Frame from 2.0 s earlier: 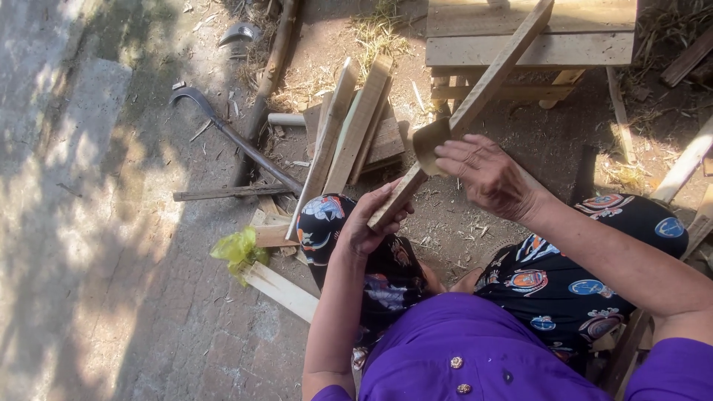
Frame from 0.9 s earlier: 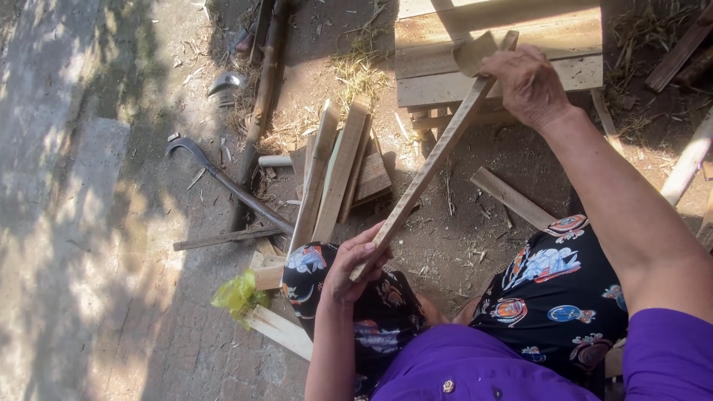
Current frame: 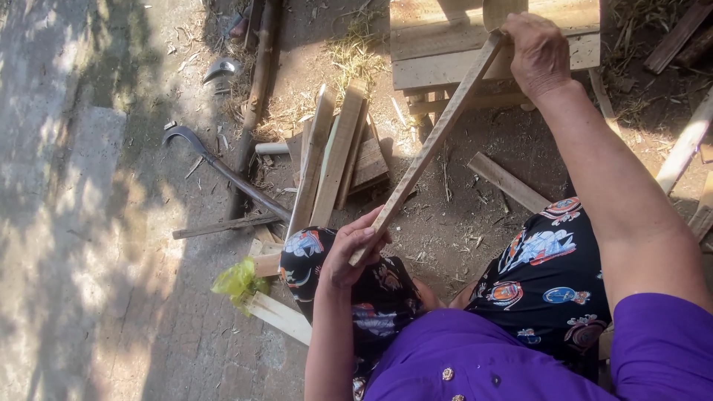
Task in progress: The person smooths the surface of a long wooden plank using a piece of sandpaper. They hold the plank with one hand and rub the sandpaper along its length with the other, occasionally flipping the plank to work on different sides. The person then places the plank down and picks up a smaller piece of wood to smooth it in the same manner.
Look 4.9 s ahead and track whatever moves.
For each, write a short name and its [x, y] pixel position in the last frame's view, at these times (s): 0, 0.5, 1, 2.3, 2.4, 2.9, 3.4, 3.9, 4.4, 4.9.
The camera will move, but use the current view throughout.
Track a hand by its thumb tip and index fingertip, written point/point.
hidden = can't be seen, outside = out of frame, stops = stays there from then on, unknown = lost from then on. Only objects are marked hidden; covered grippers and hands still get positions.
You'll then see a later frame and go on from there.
long narrow wooden plank: [427, 149] [424, 155] [426, 147] [427, 144] [427, 146] [430, 145] [433, 142] [435, 132] stops
piece of sandpaper: [504, 14] [500, 19] [469, 43] [459, 49] [483, 30] [488, 31] [463, 39] [408, 142] [467, 31] [500, 14]
left hand: [372, 234]/[387, 206] [372, 233]/[389, 207] [366, 228]/[389, 210] [400, 256]/[389, 208] [403, 258]/[387, 206] [406, 258]/[395, 217] [399, 261]/[397, 211] [399, 252]/[391, 204] [387, 248]/[391, 209] [386, 249]/[388, 211]
right hand: [504, 28]/[501, 40] [498, 33]/[493, 48] [487, 58]/[475, 58] [460, 69]/[456, 74] [481, 58]/[472, 56] [481, 57]/[470, 54] [474, 54]/[464, 49] [429, 151]/[413, 155] [478, 47]/[470, 54] [507, 28]/[498, 33]

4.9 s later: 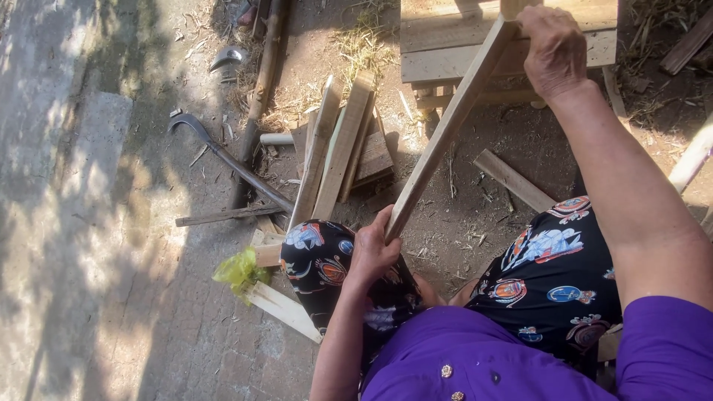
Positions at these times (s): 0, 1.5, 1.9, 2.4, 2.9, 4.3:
long narrow wooden plank: [449, 126] [434, 135] [435, 137] [430, 133] [425, 130] [420, 122]
piece of sandpaper: [519, 8] [410, 157] [400, 182] [395, 179] [406, 129] [416, 172]
left hand: [391, 244]/[395, 206] [395, 230]/[394, 196] [390, 226]/[392, 196] [380, 221]/[392, 196] [376, 224]/[391, 197] [430, 253]/[407, 202]
right hand: [525, 23]/[516, 27] [437, 169]/[423, 164] [431, 179]/[412, 179] [423, 182]/[405, 178] [430, 144]/[419, 139] [427, 165]/[420, 168]

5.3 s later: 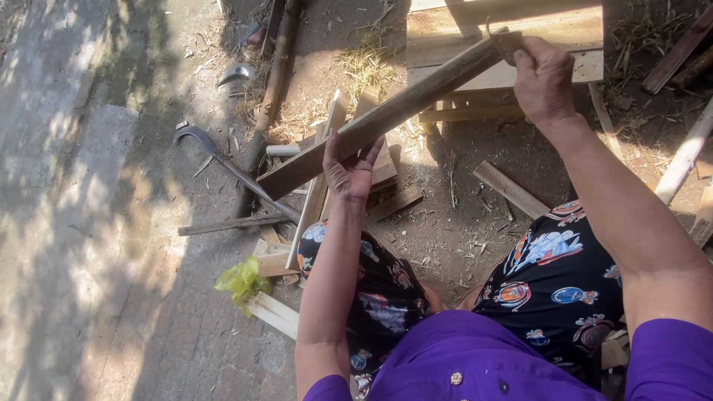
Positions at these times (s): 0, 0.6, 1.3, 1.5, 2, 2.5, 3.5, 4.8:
long narrow wooden plank: [384, 116] [395, 120] [393, 121] [393, 118] [383, 120] [382, 129] [397, 166] [411, 164]
piece of sandpaper: [506, 43] [469, 62] [451, 75] [468, 58] [428, 85] [433, 75] [472, 46] [444, 72]
left hand: [335, 136]/[344, 133] [349, 131]/[359, 122] [352, 134]/[351, 125] [351, 135]/[350, 126] [342, 136]/[340, 126] [369, 146]/[353, 130] [393, 194]/[388, 174] [389, 232]/[379, 184]
right hand: [517, 50]/[504, 45] [479, 78]/[470, 75] [467, 97]/[451, 93] [483, 86]/[468, 77] [451, 101]/[437, 96] [454, 91]/[438, 87] [483, 67]/[472, 64] [456, 95]/[443, 87]

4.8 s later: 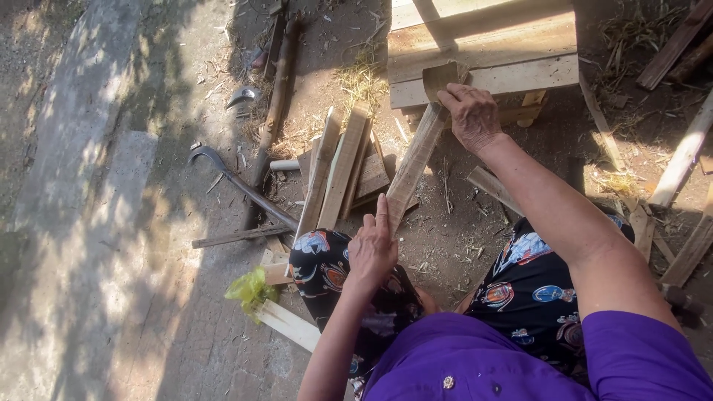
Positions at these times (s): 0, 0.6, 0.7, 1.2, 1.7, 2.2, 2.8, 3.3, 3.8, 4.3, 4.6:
long narrow wooden plank: [410, 173] [406, 166] [410, 165] [412, 159] [407, 162] [409, 162] [410, 168] [414, 176] [414, 187] [292, 180] [285, 184]
piece of sandpaper: [441, 81] [453, 64] [428, 94] [427, 84] [414, 114] [408, 129] [422, 90] [443, 57] [467, 53] [463, 70] [449, 93]
left hand: [391, 240]/[380, 194] [382, 237]/[374, 190] [383, 239]/[374, 190] [382, 238]/[376, 191] [387, 240]/[380, 192] [396, 243]/[388, 195] [400, 248]/[402, 202] [407, 253]/[409, 208] [405, 261]/[408, 214] [317, 269]/[297, 218] [301, 242]/[282, 208]
right hand: [455, 102]/[441, 95] [456, 82]/[450, 91] [432, 109]/[432, 109] [438, 98]/[435, 98] [446, 119]/[426, 123] [441, 125]/[425, 131] [440, 101]/[435, 102] [457, 76]/[451, 73] [477, 71]/[469, 69] [490, 80]/[473, 76] [481, 100]/[462, 95]

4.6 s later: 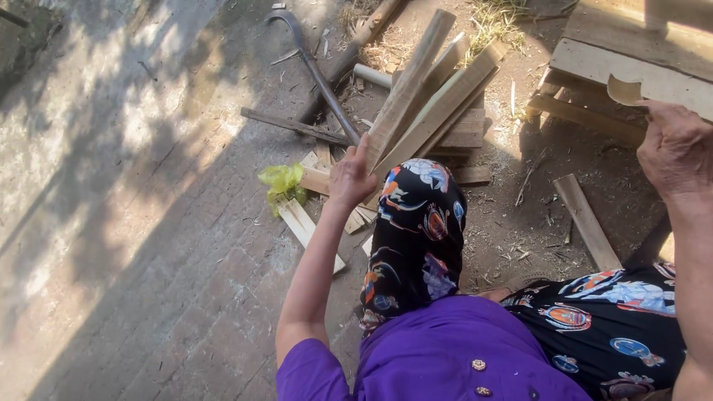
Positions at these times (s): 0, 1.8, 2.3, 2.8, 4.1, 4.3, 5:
long narrow wooden plank: [392, 109] [418, 118] stops
piece of sandpaper: [626, 91] hidden [673, 105] [667, 108] [562, 80] [673, 43] [595, 68]
short wide thin wooden board: [312, 235] [312, 235] [289, 133] [575, 83] [599, 74] [589, 76] [600, 72]
left hand: [367, 176]/[364, 132] [316, 225]/[312, 224] [304, 151]/[276, 140] [551, 99]/[536, 86] [511, 91]/[518, 88] stops

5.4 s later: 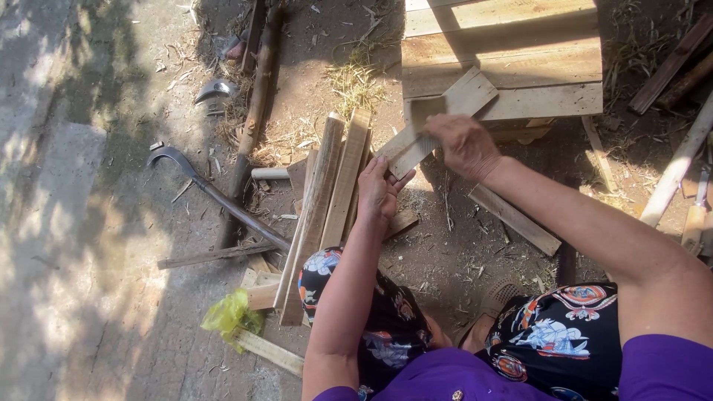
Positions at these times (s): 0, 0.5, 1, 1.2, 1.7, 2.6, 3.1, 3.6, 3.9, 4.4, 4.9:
piece of sandpaper: [428, 114] [383, 139] [387, 130] [460, 77] [510, 50] [449, 96] [468, 91] [443, 117] [499, 79] [498, 69] [403, 130]
short wide thin wooden board: [437, 123] [438, 118] [445, 111] [443, 116] [440, 112] [439, 117] [438, 118] [440, 119] [440, 121] [440, 120] [454, 99]
left hand: [381, 158]/[385, 153] [389, 151]/[393, 146] [393, 153]/[401, 148] [394, 154]/[398, 147] [393, 153]/[395, 151] [399, 155]/[398, 147] [393, 157]/[376, 137] [392, 160]/[380, 142] [400, 165]/[386, 142] [420, 165]/[405, 139] [406, 157]/[409, 158]
right hand: [438, 131]/[422, 129] [402, 148]/[385, 147] [415, 148]/[395, 140] [474, 98]/[456, 89] [513, 73]/[496, 66] [458, 122]/[439, 114] [477, 114]/[459, 104] [460, 136]/[445, 133] [500, 102]/[485, 96] [508, 86]/[493, 77] [427, 144]/[411, 140]

